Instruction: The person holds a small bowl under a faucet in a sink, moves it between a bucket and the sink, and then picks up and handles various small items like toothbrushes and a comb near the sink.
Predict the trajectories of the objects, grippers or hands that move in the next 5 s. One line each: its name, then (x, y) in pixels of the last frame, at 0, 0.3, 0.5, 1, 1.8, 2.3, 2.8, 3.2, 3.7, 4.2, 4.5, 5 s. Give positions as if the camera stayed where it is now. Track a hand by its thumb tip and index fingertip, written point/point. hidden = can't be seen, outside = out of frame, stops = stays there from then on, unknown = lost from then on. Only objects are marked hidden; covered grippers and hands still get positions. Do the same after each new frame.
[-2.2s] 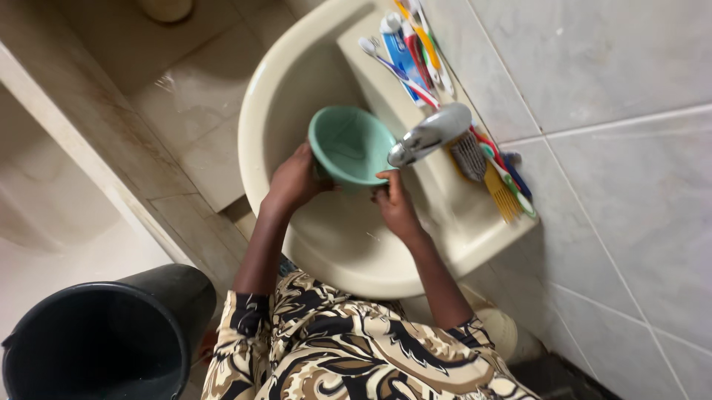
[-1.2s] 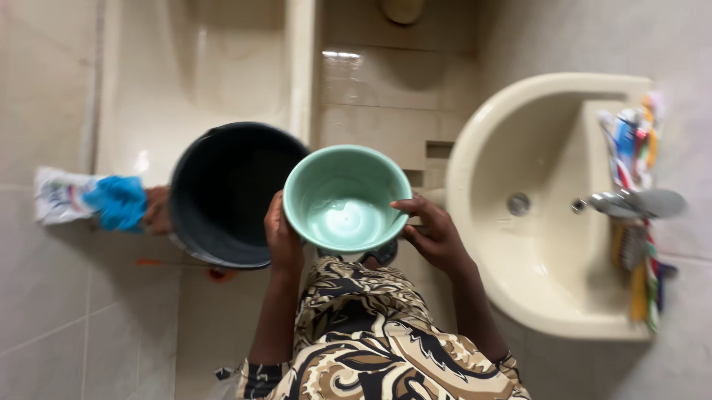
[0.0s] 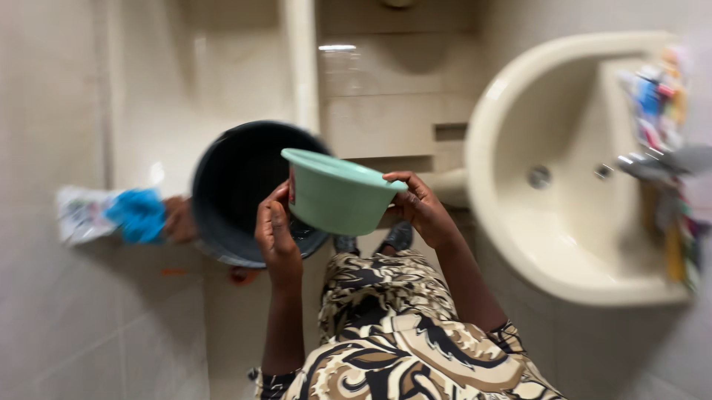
mint green plastic bowl: (340, 192) (496, 177) (553, 198) (555, 194) (474, 174) (330, 204) (305, 180) (464, 165) (577, 181) (583, 188) (533, 175) (355, 200)
left hand: (274, 206)/(287, 188) (445, 183)/(448, 157) (539, 203)/(536, 169) (541, 212)/(550, 159) (412, 170)/(418, 158) (279, 223)/(277, 205) (264, 211)/(257, 193) (441, 186)/(439, 148) (584, 173)/(580, 145) (537, 186)/(544, 163) (477, 167)/(482, 152) (304, 209)/(305, 200)
right hand: (403, 192)/(387, 179) (539, 220)/(533, 195) (579, 237)/(571, 228) (562, 225)/(563, 226) (510, 221)/(524, 199) (387, 187)/(377, 173) (358, 184)/(343, 183) (462, 225)/(474, 189) (564, 213)/(551, 215) (564, 236)/(585, 227) (540, 230)/(564, 208) (401, 213)/(403, 180)

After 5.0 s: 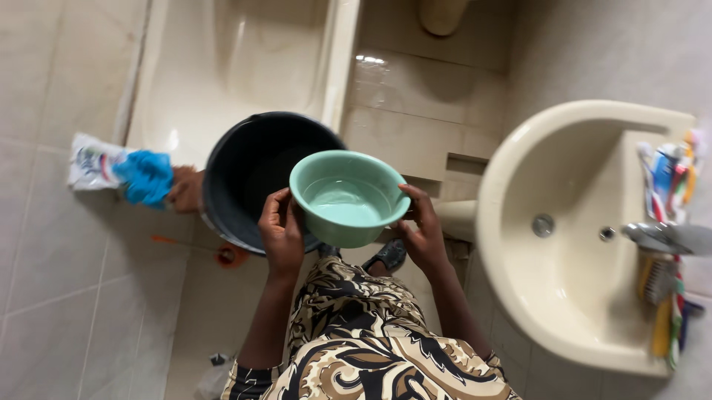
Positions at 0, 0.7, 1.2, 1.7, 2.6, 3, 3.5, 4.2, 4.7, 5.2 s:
mint green plastic bowl: (349, 198) (332, 183) (555, 212) (576, 232) (462, 203) (331, 208) (302, 196) (315, 170) (485, 181) (610, 247)
left hand: (296, 196)/(299, 188) (294, 182)/(298, 175) (529, 209)/(538, 180) (567, 237)/(572, 200) (403, 192)/(409, 180) (271, 205)/(284, 203) (245, 196)/(256, 191) (279, 200)/(267, 187) (435, 200)/(427, 169) (579, 244)/(575, 215)
right hand: (393, 219)/(401, 187) (380, 198)/(358, 199) (568, 265)/(558, 246) (581, 264)/(569, 262) (502, 253)/(513, 224) (384, 198)/(376, 188) (352, 198)/(348, 196) (336, 218)/(347, 198) (467, 244)/(495, 232) (574, 285)/(606, 288)

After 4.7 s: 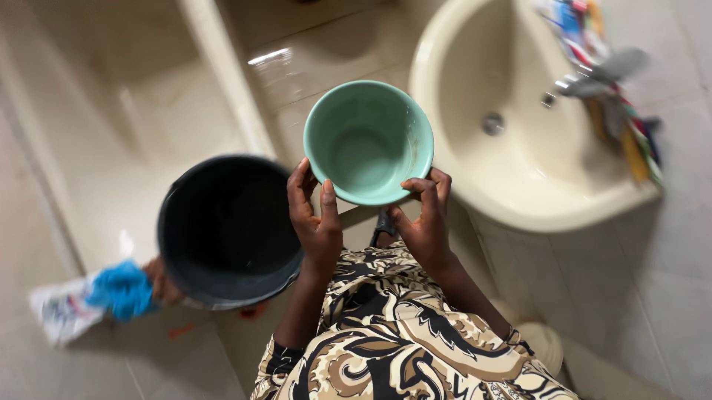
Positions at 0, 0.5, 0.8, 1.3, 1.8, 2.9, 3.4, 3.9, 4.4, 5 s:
mint green plastic bowl: (368, 142) (521, 140) (488, 132) (345, 159) (248, 201) (240, 223) (376, 170) (509, 134) (499, 136) (504, 137)
left hand: (328, 184)/(308, 159) (493, 152)/(478, 125) (464, 162)/(443, 134) (322, 210)/(292, 190) (210, 268)/(192, 263) (189, 270)/(175, 259) (328, 188)/(327, 167) (477, 123)/(474, 111) (475, 128)/(470, 116) (410, 181)/(405, 164)
right hand: (388, 206)/(405, 183) (513, 188)/(541, 178) (496, 193)/(514, 173) (399, 168)/(401, 161) (264, 218)/(275, 211) (290, 205)/(283, 197) (432, 185)/(424, 172) (545, 161)/(550, 152) (524, 162)/(529, 156) (431, 181)/(425, 168)

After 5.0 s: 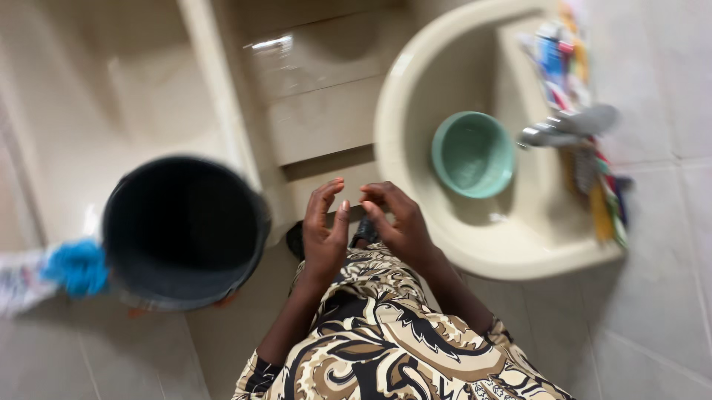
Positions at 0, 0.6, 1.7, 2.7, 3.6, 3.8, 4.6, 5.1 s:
black plastic bucket: (185, 232) (179, 217) (229, 192) (274, 102) (324, 43) stops
left hand: (346, 202)/(344, 184) (156, 268)/(117, 278) (237, 173)/(243, 185) (277, 89)/(280, 97) (290, 69)/(286, 57) (309, 79)/(306, 64) (433, 224)/(438, 210) (576, 220)/(581, 205)
right hand: (367, 206)/(362, 191) (142, 282)/(132, 275) (228, 178)/(205, 166) (284, 92)/(274, 91) (298, 68)/(294, 61) (315, 80)/(315, 70) (445, 232)/(450, 225) (591, 235)/(603, 229)

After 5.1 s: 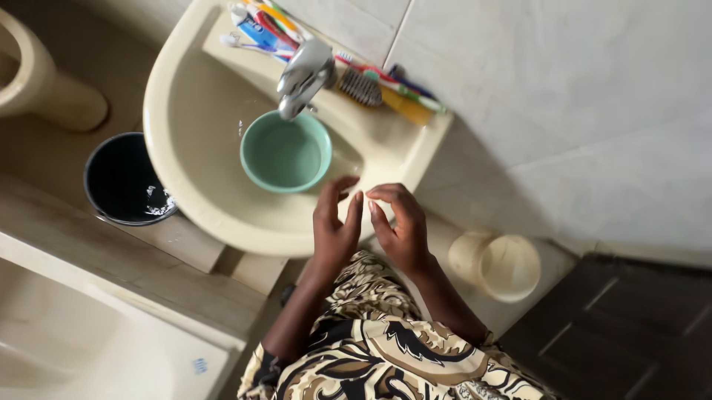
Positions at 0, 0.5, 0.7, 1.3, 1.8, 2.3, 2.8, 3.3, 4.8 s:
yellow scrub brush: (358, 87) (371, 96) (369, 105) (349, 143) (215, 305) (186, 354) (192, 352) (179, 366) (179, 366)
green and white toothbrush: (409, 92) (409, 92) (409, 92) (409, 92) (409, 92) hidden hidden hidden (370, 141)
blue disposable razor: (411, 82) (411, 82) (411, 82) (411, 82) (411, 82) hidden hidden hidden (348, 149)
left hand: (360, 197)/(355, 181) (375, 101)/(350, 84) (373, 99)/(351, 91) (339, 144)/(320, 129) (206, 321)/(189, 308) (188, 371)/(179, 372) (192, 374)/(187, 374) (151, 369)/(142, 359) (383, 164)/(368, 143)
right hand: (372, 205)/(371, 196) (390, 128)/(390, 98) (384, 133)/(389, 98) (371, 129)/(358, 116) (223, 312)/(216, 295) (191, 358)/(189, 347) (195, 357)/(196, 341) (168, 349)/(160, 343) (383, 166)/(386, 145)

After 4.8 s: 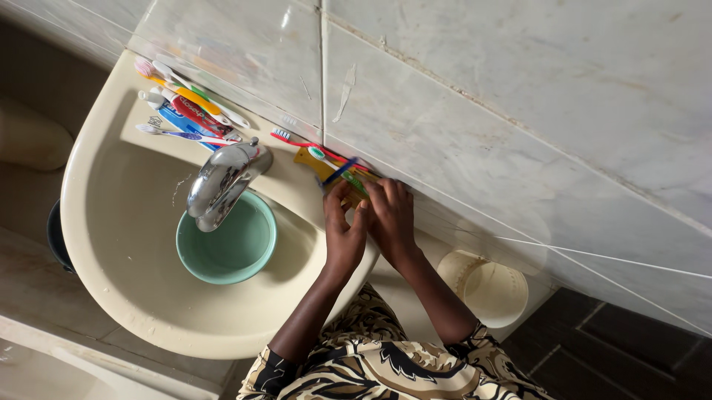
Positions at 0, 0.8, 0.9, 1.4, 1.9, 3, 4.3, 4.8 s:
yellow scrub brush: outside outside outside outside outside (215, 381) (196, 390) (196, 390)
green and white toothbrush: (350, 176) (337, 189) (309, 204) (181, 378) outside (204, 399) outside outside
blue disposable razor: (338, 172) (349, 155) (349, 155) (349, 155) (349, 155) hidden hidden hidden
left hand: (363, 205)/(346, 182) (317, 217)/(314, 198) (295, 236)/(301, 217) (194, 392)/(196, 376) outside (219, 397)/outside (286, 243)/(278, 233) (259, 249)/(256, 241)
right hand: (365, 204)/(367, 182) (350, 227)/(347, 202) (322, 255)/(316, 228) (214, 396)/(204, 385) (231, 388)/(226, 378) (233, 376)/(223, 352) (318, 234)/(310, 228) (312, 238)/(305, 241)

